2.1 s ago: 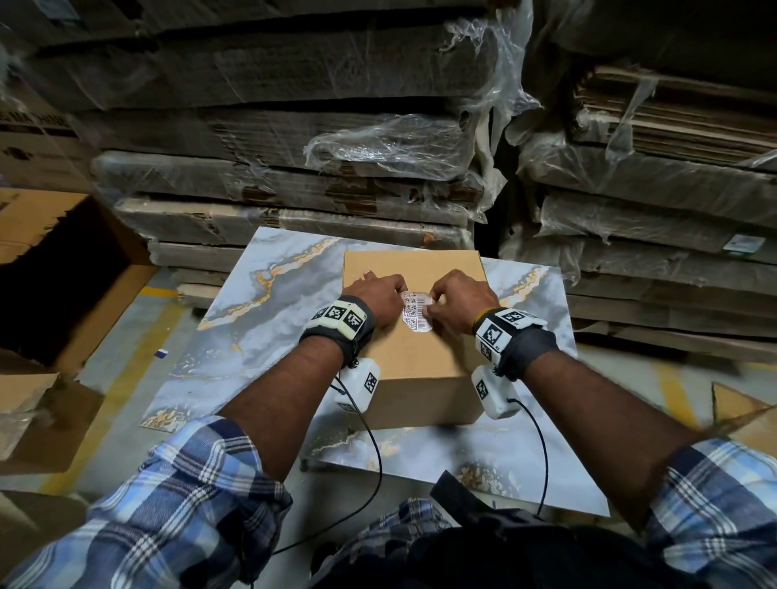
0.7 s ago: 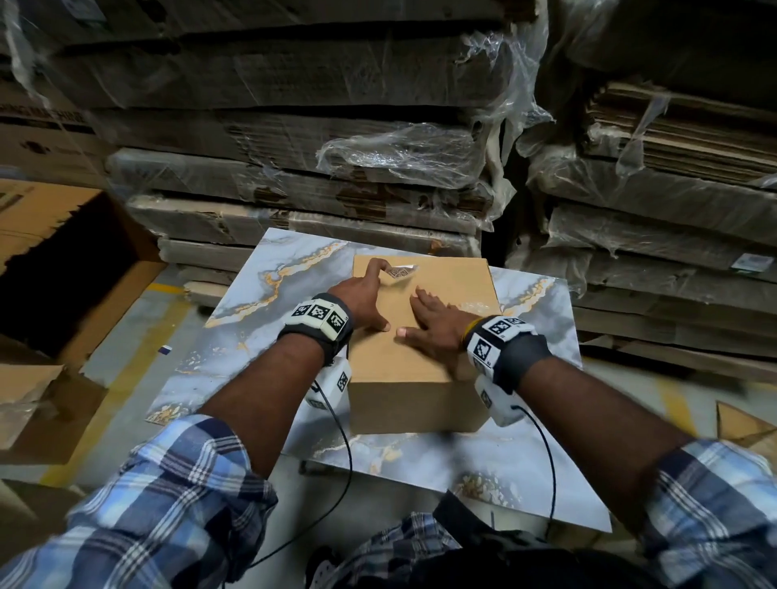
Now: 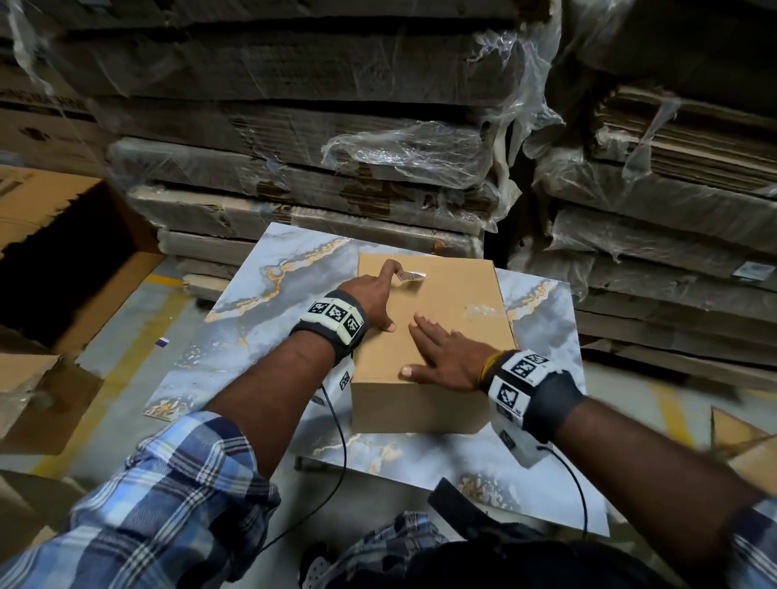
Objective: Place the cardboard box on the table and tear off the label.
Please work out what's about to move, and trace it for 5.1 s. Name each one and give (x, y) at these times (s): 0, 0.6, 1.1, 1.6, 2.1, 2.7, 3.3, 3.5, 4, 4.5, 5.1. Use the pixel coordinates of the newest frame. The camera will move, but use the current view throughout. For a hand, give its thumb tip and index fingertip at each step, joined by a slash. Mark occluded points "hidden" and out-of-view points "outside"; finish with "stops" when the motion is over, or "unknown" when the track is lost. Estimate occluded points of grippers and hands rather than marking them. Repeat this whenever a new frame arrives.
right hand: (402, 367)/(412, 319) (393, 340)/(417, 299) (394, 351)/(417, 307) (394, 364)/(416, 315) (395, 376)/(412, 324) (392, 352)/(407, 307) (393, 356)/(407, 307) (413, 369)/(417, 322) (409, 356)/(417, 310) (398, 353)/(406, 305) (396, 373)/(405, 317)

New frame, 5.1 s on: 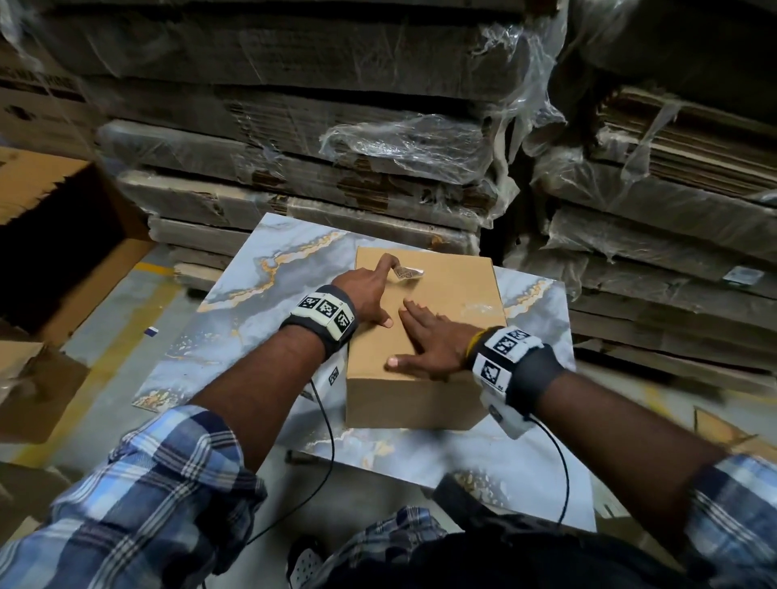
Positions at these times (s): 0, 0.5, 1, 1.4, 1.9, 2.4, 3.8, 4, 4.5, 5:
right hand: (392, 369)/(402, 313) (401, 384)/(405, 323) (410, 381)/(414, 325) (405, 378)/(416, 322) (414, 377)/(423, 321) (405, 363)/(417, 312) (398, 358)/(406, 305) (401, 378)/(405, 322) (410, 385)/(410, 327) (415, 370)/(418, 321)

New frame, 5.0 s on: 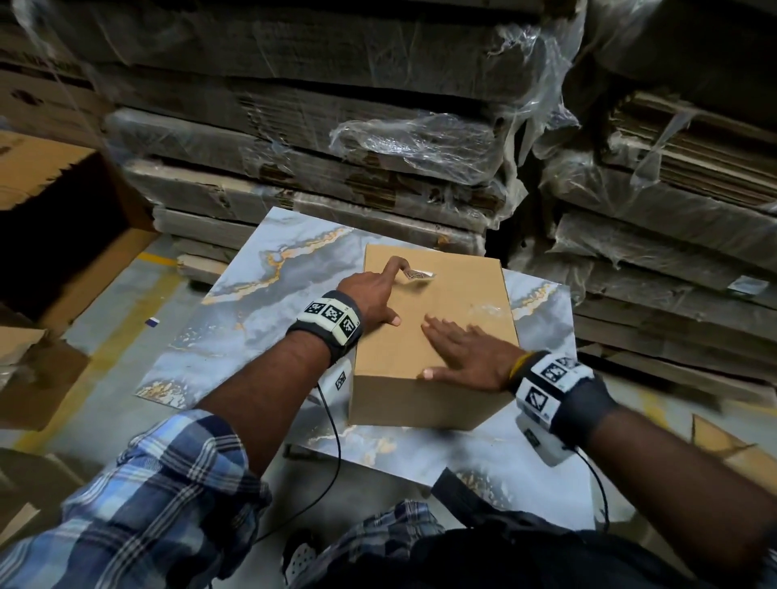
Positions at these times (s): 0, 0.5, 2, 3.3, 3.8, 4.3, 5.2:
white barcode label: (419, 274) (433, 269) (431, 262) (429, 259) (431, 259) (430, 257) (420, 257)
left hand: (398, 319)/(399, 271) (397, 319)/(414, 267) (399, 321)/(412, 262) (400, 321)/(411, 259) (400, 320)/(410, 259) (399, 321)/(410, 260) (399, 322)/(400, 261)
right hand: (422, 369)/(425, 320) (420, 352)/(429, 307) (398, 382)/(408, 324) (399, 379)/(410, 322) (423, 372)/(419, 322) (419, 366)/(421, 319) (451, 302)/(468, 284)

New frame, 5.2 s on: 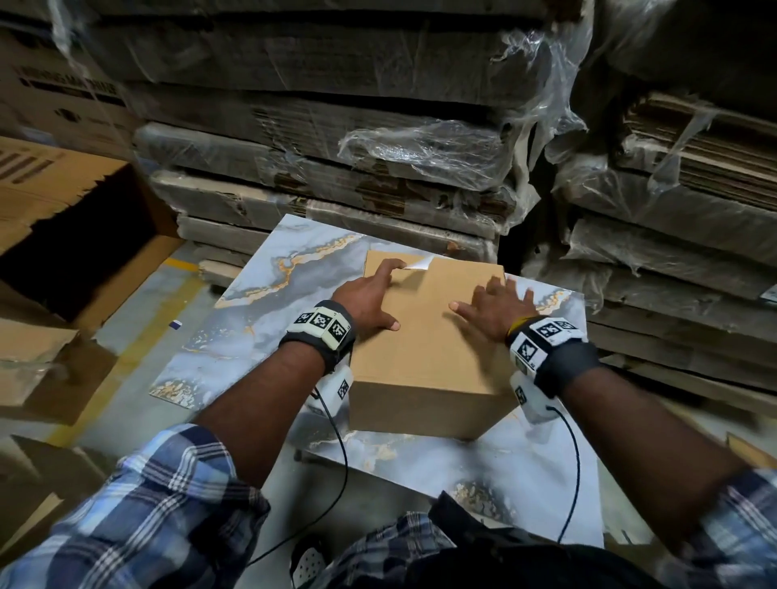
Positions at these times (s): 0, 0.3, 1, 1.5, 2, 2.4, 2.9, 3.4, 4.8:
plain brown cardboard box: (432, 345) (435, 344) (435, 342) (318, 452) outside outside outside outside outside
white barcode label: (419, 264) (412, 277) (375, 297) (247, 459) outside outside outside outside (198, 517)
left hand: (398, 328)/(399, 267) (407, 296)/(392, 280) (366, 302)/(360, 310) (230, 471)/(223, 456) outside outside outside outside (205, 539)/(193, 537)
right hand: (449, 308)/(469, 291) (452, 320)/(463, 294) (429, 349)/(444, 311) (304, 479)/(315, 410) outside outside outside outside (223, 515)/(218, 515)

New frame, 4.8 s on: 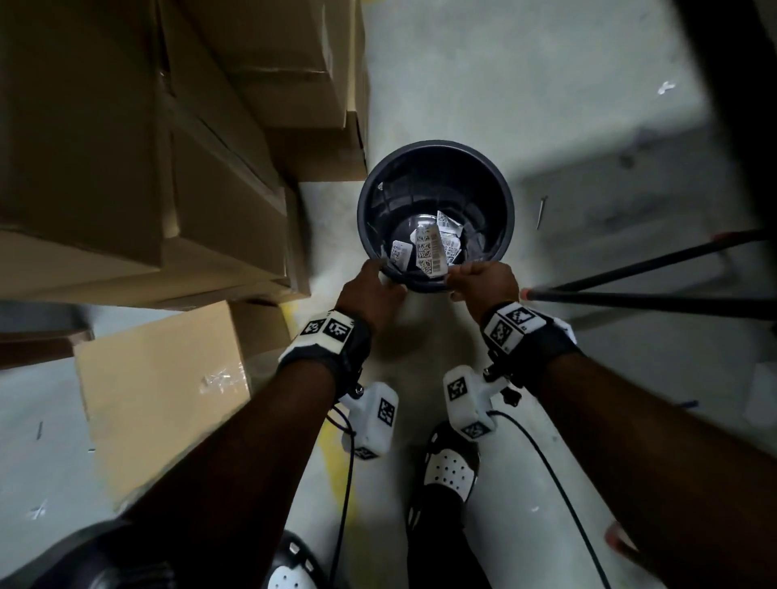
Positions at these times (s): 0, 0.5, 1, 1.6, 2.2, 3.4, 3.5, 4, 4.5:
white barcode label: (430, 249) (444, 230) (439, 228) (442, 218) (458, 383) hidden hidden hidden hidden
left hand: (403, 285)/(389, 262) (413, 273)/(401, 250) (411, 268)/(405, 248) (403, 265)/(409, 256) outside unknown
right hand: (442, 280)/(443, 276) (440, 239)/(447, 254) (440, 233)/(438, 237) (440, 239)/(437, 247) outside unknown

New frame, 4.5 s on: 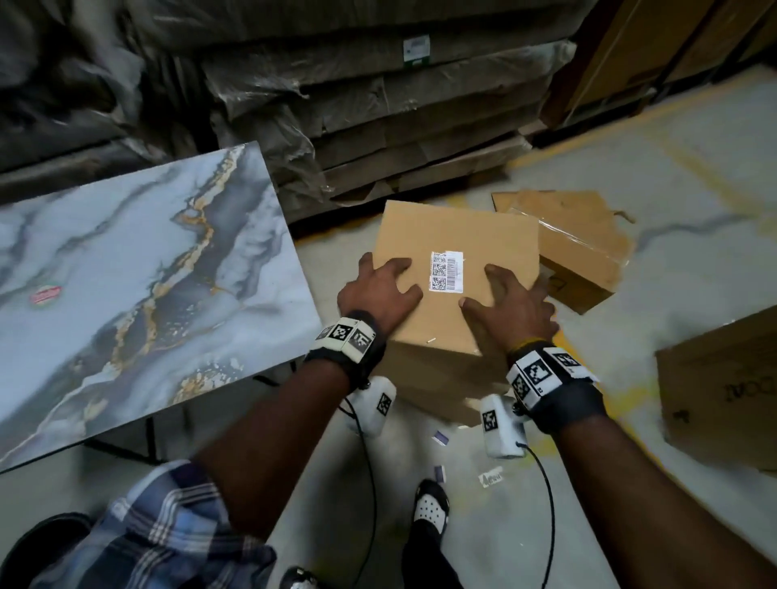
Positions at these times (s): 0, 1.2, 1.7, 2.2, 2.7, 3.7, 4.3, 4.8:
brown cardboard box with barcode sticker: (455, 291) (12, 305) (28, 266) (24, 261) (39, 268) stops
left hand: (412, 283)/(402, 255) outside outside outside outside outside outside outside
right hand: (461, 300)/(489, 266) (9, 280)/(32, 232) (34, 234)/(24, 197) (38, 220)/(15, 186) (26, 239)/(30, 203) (29, 246)/(28, 211) (26, 245)/(23, 212) (27, 248)/(31, 214)

